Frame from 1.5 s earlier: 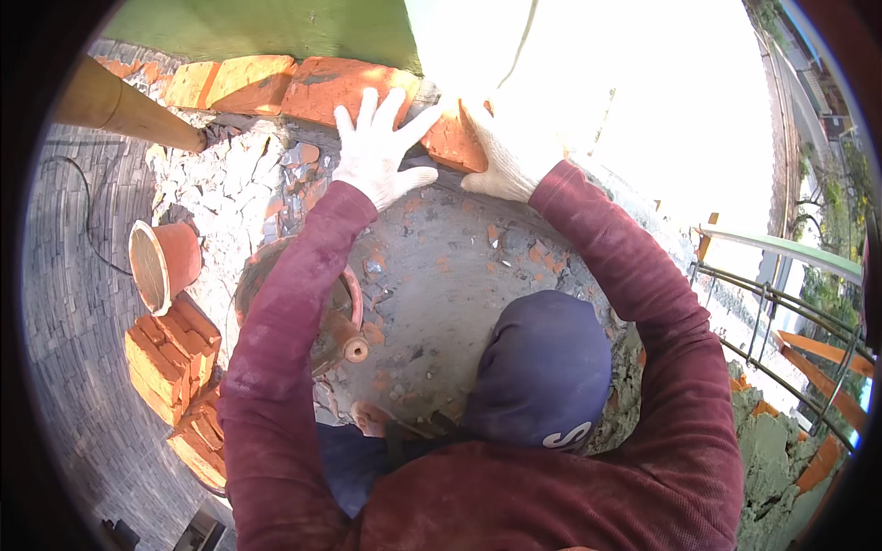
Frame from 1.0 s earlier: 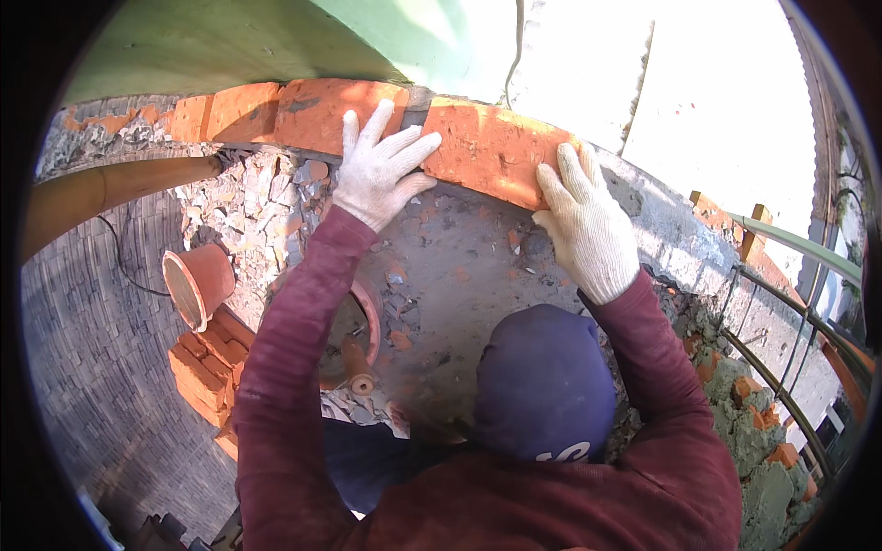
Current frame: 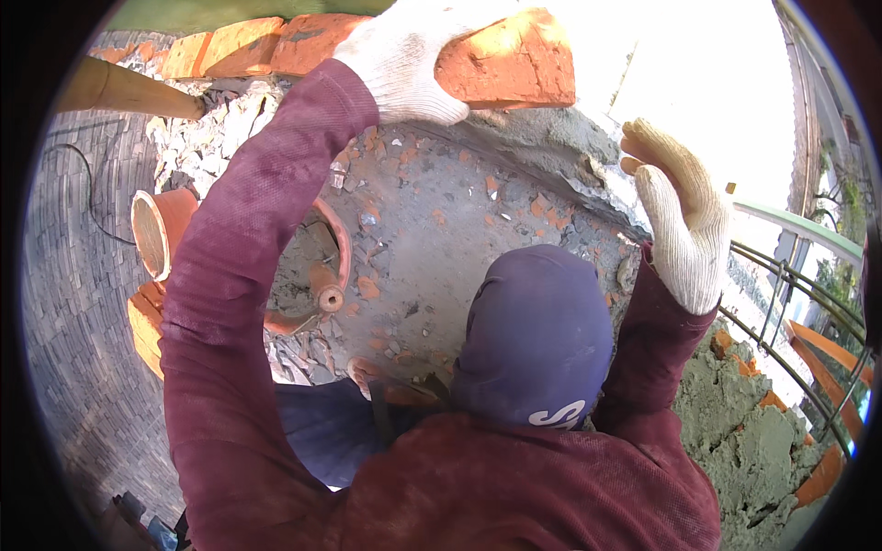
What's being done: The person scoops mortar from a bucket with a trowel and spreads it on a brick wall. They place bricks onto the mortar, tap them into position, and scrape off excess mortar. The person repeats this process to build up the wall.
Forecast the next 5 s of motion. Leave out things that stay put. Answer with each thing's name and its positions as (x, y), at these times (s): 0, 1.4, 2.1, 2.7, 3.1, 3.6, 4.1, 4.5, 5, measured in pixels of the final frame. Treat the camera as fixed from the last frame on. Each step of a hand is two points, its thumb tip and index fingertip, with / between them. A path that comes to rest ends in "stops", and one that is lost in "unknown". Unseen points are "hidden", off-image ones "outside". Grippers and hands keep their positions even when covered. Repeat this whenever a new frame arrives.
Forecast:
red clay brick: (496, 62) (227, 269) (162, 382) (199, 361) (196, 370) (195, 367) (206, 370) (209, 382) (206, 380)
trowel with wooden handle: (320, 270) (306, 270) (440, 166) (511, 101) (559, 154) (514, 114) (374, 135) (297, 214) (321, 250)
left hand: (465, 98)/outside (207, 284)/(219, 249) (160, 385)/(159, 353) (183, 385)/(196, 342) (177, 382)/(192, 336) (180, 385)/(193, 342) (197, 411)/(185, 370) (213, 436)/(191, 397) (217, 424)/(192, 390)
right hand: (633, 171)/(633, 129) (338, 283)/(339, 265) (530, 233)/(518, 185) (581, 151)/(579, 144) (597, 206)/(598, 184) (569, 160)/(567, 145) (483, 181)/(458, 153) (336, 207)/(331, 197) (364, 253)/(364, 244)

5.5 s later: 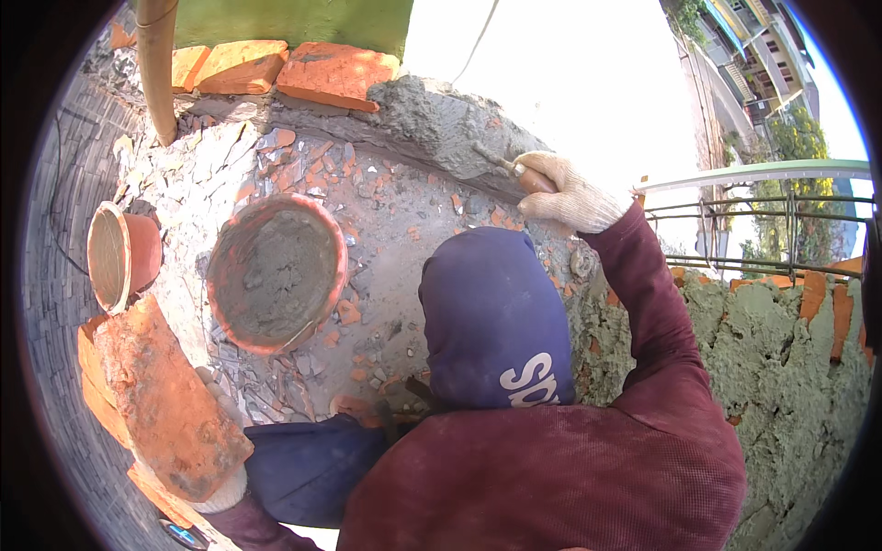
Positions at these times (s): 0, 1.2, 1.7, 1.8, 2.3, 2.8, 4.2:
red clay brick: (168, 399) (177, 391) (174, 391) (173, 388) (211, 391) (476, 68) (471, 110)
trowel with wooden handle: (469, 143) (496, 145) (358, 160) (306, 206) (326, 252) stops
left hand: (185, 425)/(147, 390) (195, 430)/(149, 395) (206, 423)/(138, 407) (196, 422)/(137, 394) (159, 343)/(190, 260) (274, 153)/(267, 113) (397, 134)/(425, 85)
right hand: (533, 206)/(524, 177) (533, 174)/(523, 185) (456, 179)/(439, 156) (400, 193)/(383, 182) (290, 260)/(180, 375) (502, 119)/(465, 30) (503, 123)/(491, 81)

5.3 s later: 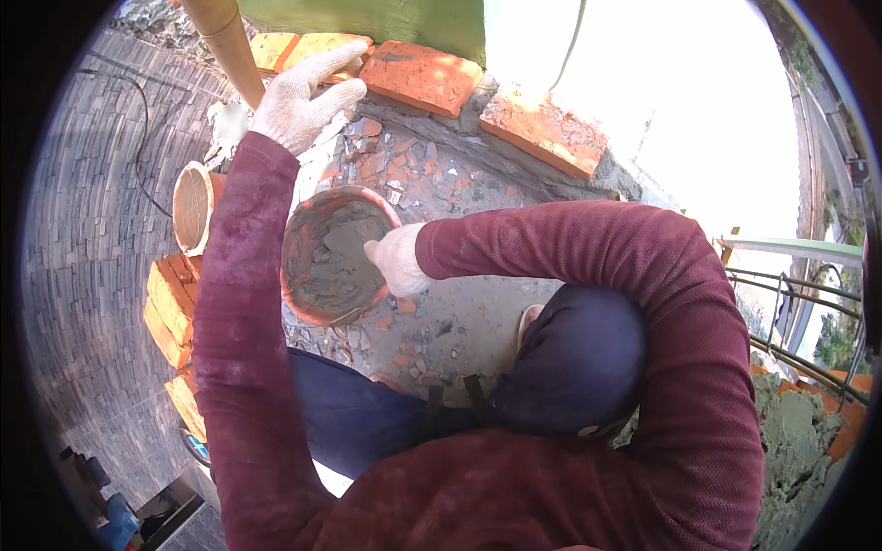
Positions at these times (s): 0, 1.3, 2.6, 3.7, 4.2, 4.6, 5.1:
trowel with wooden handle: (353, 245) (564, 72) (563, 97) (619, 98) (610, 112) (635, 95) (604, 89)
left hand: (350, 90)/(353, 54) (523, 182)/(557, 144) (573, 183)/(582, 171) outside outside outside outside
right hand: (394, 274)/(389, 252) (616, 155)/(611, 113) (605, 198)/(598, 153) (659, 159)/(641, 130) (656, 209)/(637, 163) (688, 192)/(672, 142) (664, 202)/(642, 147)

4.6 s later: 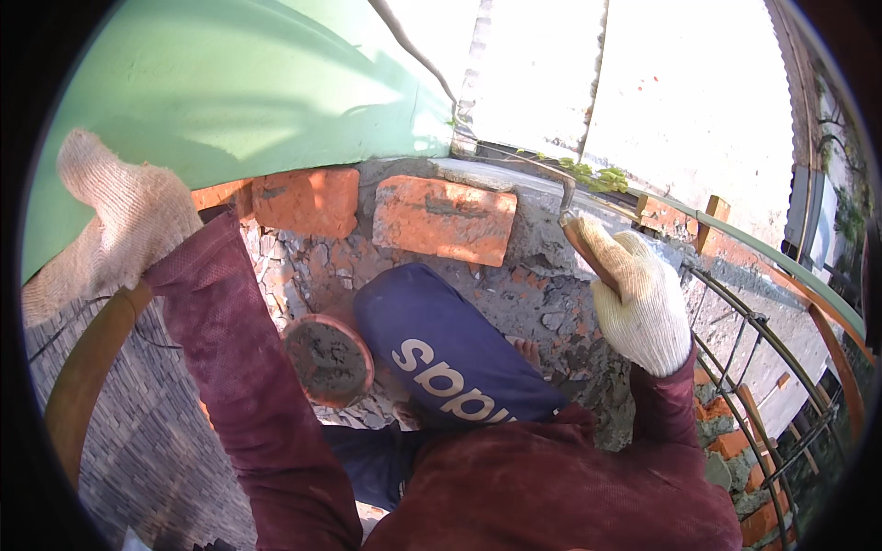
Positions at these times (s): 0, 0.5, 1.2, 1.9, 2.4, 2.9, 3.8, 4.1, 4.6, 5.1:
trowel with wooden handle: (524, 174) (474, 193) (448, 145) (542, 185) (495, 164) (491, 218) (521, 232) (542, 276) (552, 290) (358, 361)
left hand: (97, 225)/(135, 169) (73, 253)/(92, 183) (73, 249)/(86, 183) (84, 230)/(97, 174) (99, 228)/(108, 177) (169, 291)/(163, 231) (433, 227)/(459, 198) (420, 216)/(452, 195) (340, 274)/(352, 232) (280, 388)/(296, 377)
right hand: (609, 279)/(586, 220) (571, 309)/(541, 246) (539, 162)/(524, 150) (635, 238)/(637, 223) (601, 279)/(597, 232) (549, 313)/(561, 279) (559, 283)/(569, 263) (575, 316)/(561, 308) (575, 348)/(581, 327) (434, 390)/(414, 381)

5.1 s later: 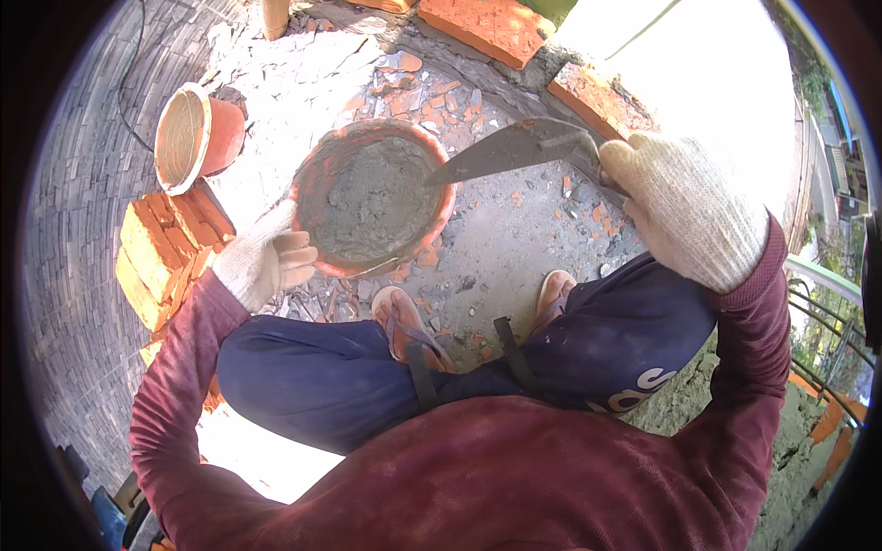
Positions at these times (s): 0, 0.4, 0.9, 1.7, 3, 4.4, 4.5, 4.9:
trowel with wooden handle: (531, 146) (591, 232) (603, 226) (608, 213) (538, 259) (700, 252) (680, 248) (678, 238)
red bucket of mortar: (372, 197) (372, 197) (372, 197) (525, 210) (553, 248) (532, 221) (534, 220) (526, 217)
left hand: (282, 203)/(300, 212) (274, 177)/(291, 182) (303, 135)/(327, 149) (470, 140)/(470, 147) (535, 174)/(542, 188) (477, 122)/(505, 152) (482, 119)/(508, 150) (473, 122)/(497, 149)
right hand: (645, 194)/(633, 173) (646, 304)/(646, 280) (633, 314)/(640, 294) (627, 293)/(633, 270) (540, 317)/(552, 311) (687, 294)/(682, 301) (677, 286)/(662, 295) (673, 271)/(669, 287)

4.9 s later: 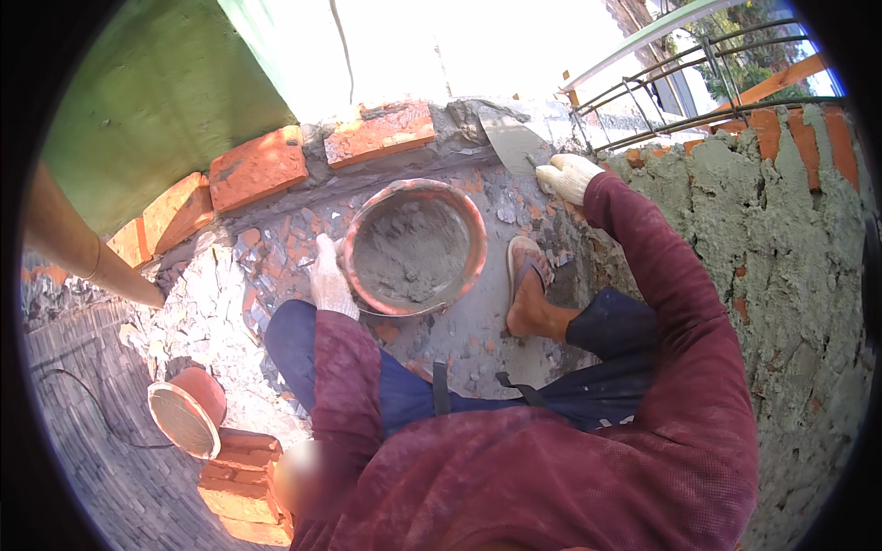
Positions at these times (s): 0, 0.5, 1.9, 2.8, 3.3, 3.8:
trowel with wooden handle: (518, 145) (526, 141) (535, 145) (489, 241) (450, 280) (449, 256)
red bucket of mortar: (413, 248) (413, 247) (417, 245) (440, 248) (442, 248) (430, 241)
left hand: (319, 239)/(351, 234) (321, 233)/(350, 229) (333, 226)/(356, 222) (375, 220)/(389, 219) (375, 226)/(391, 222) (349, 225)/(367, 218)
right hand: (537, 170)/(550, 180) (543, 169)/(556, 174) (553, 169)/(564, 174) (528, 267)/(526, 262) (478, 302)/(482, 296) (500, 307)/(501, 299)

